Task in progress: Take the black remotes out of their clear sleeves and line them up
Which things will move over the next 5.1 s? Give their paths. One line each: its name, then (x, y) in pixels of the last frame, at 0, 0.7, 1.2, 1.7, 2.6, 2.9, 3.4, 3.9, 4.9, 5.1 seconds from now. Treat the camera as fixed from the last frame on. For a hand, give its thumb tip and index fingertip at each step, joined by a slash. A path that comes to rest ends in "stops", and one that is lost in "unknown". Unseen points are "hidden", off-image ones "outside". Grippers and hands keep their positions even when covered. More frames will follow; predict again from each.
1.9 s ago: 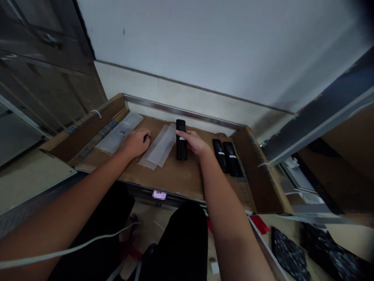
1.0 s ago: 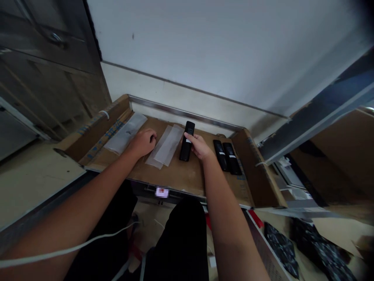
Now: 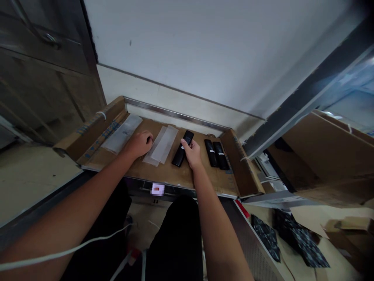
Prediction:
black remote with white label: (183, 148) (184, 147) (180, 146) (185, 146) (196, 143) (195, 143) (194, 143) (194, 143) (198, 144) (203, 147)
clear plastic sleeve: (123, 133) (123, 133) (123, 133) (123, 133) (123, 133) (121, 134) (125, 133) (148, 135) (154, 141) (152, 141)
left hand: (150, 140)/(154, 140) (159, 141)/(158, 141) (159, 145)/(158, 140) (157, 139)/(158, 138) (154, 138)/(153, 131) (150, 139)/(144, 131) (150, 139)/(145, 134) (150, 141)/(149, 133) (146, 141)/(148, 137) (145, 141)/(147, 138)
right hand: (183, 140)/(184, 144) (177, 144)/(191, 133) (172, 147)/(187, 133) (185, 140)/(190, 135) (188, 147)/(203, 137) (188, 147)/(201, 137) (188, 147)/(200, 137) (188, 146)/(198, 137) (193, 150)/(202, 140) (200, 153)/(203, 146)

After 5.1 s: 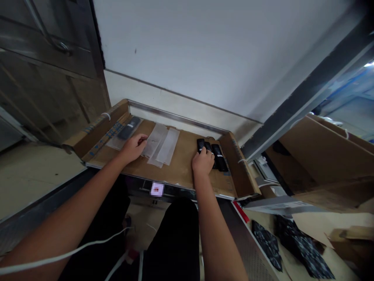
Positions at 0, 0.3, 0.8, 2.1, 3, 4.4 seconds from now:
black remote with white label: (129, 128) (129, 128) (135, 127) (180, 138) (188, 142) (190, 150)
clear plastic sleeve: (124, 133) (124, 133) (132, 135) (182, 145) (188, 147) (130, 136)
left hand: (146, 141)/(148, 138) (145, 141)/(147, 138) (138, 138)/(130, 132) (193, 146)/(189, 149) (184, 119)/(182, 132) (138, 113)/(138, 104)
right hand: (199, 154)/(202, 147) (202, 156)/(203, 152) (194, 153)/(194, 148) (191, 156)/(185, 155) (182, 164)/(183, 159) (186, 159)/(189, 152)

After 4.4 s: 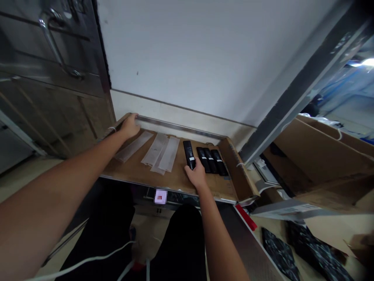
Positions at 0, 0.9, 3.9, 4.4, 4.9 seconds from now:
clear plastic sleeve: (134, 146) (145, 142) (147, 146) stops
left hand: (141, 124)/(141, 117) (145, 147)/(145, 142) (138, 142)/(138, 141) stops
right hand: (187, 165)/(190, 158) (194, 162)/(193, 154) (165, 203)/(163, 200) unknown

